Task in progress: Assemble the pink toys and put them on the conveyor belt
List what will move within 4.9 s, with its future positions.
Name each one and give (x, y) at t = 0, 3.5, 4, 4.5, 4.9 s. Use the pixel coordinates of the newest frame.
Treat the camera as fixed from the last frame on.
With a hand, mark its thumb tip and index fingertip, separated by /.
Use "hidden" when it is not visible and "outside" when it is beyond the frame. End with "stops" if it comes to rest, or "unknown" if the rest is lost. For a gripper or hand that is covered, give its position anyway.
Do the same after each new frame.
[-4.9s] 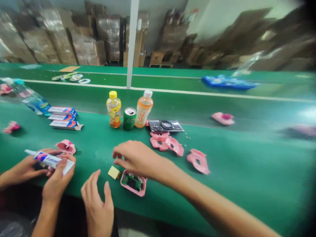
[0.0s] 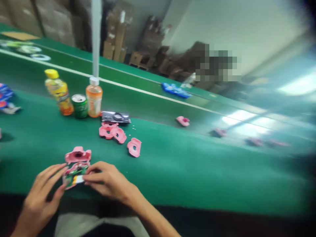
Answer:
pink toy camera: (77, 169) (98, 139) (113, 139) (102, 149) (147, 105)
small battery with yellow pad: hidden (0, 136) (0, 136) (0, 136) outside
left hand: (66, 185)/(63, 173) (66, 139)/(67, 127) (74, 145)/(75, 133) (89, 147)/(91, 141) (32, 143)/(8, 134)
right hand: (86, 184)/(81, 180) (98, 146)/(95, 138) (107, 146)/(107, 141) (102, 156)/(103, 157) (146, 104)/(149, 109)

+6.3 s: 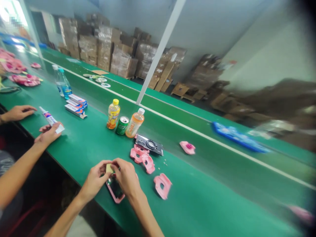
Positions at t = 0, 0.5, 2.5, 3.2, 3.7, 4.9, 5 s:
pink toy camera: (117, 188) (117, 188) (117, 188) (123, 181) (120, 188) (119, 192) (120, 192)
small battery with yellow pad: (110, 169) (108, 167) hidden (118, 186) (118, 191) (119, 194) (120, 193)
right hand: (114, 164)/(110, 166) (113, 166)/(110, 167) outside (120, 195)/(119, 192) (121, 199)/(120, 194) (121, 207)/(117, 201) (121, 207)/(117, 199)

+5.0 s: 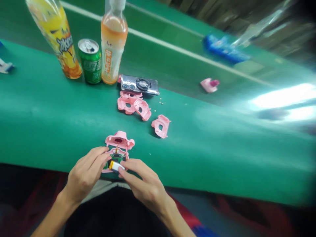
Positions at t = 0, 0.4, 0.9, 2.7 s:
pink toy camera: (118, 153) (117, 152) (117, 152) (110, 134)
left hand: (105, 159)/(110, 156) (104, 159)/(110, 155) (109, 171)/(113, 161) (75, 140)/(95, 115)
right hand: (124, 174)/(116, 172) (124, 168)/(114, 167) (123, 169)/(114, 162) (117, 153)/(98, 141)

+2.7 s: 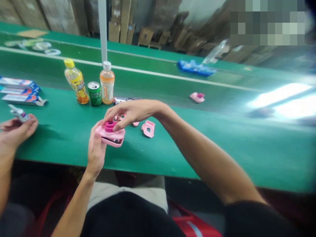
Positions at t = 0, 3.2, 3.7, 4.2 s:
pink toy camera: (112, 133) (125, 142) (128, 142) (130, 141)
left hand: (95, 129)/(102, 120) (120, 140)/(120, 136) unknown
right hand: (113, 131)/(105, 129) (137, 147)/(134, 141) (132, 151)/(134, 138) (133, 151)/(135, 138)

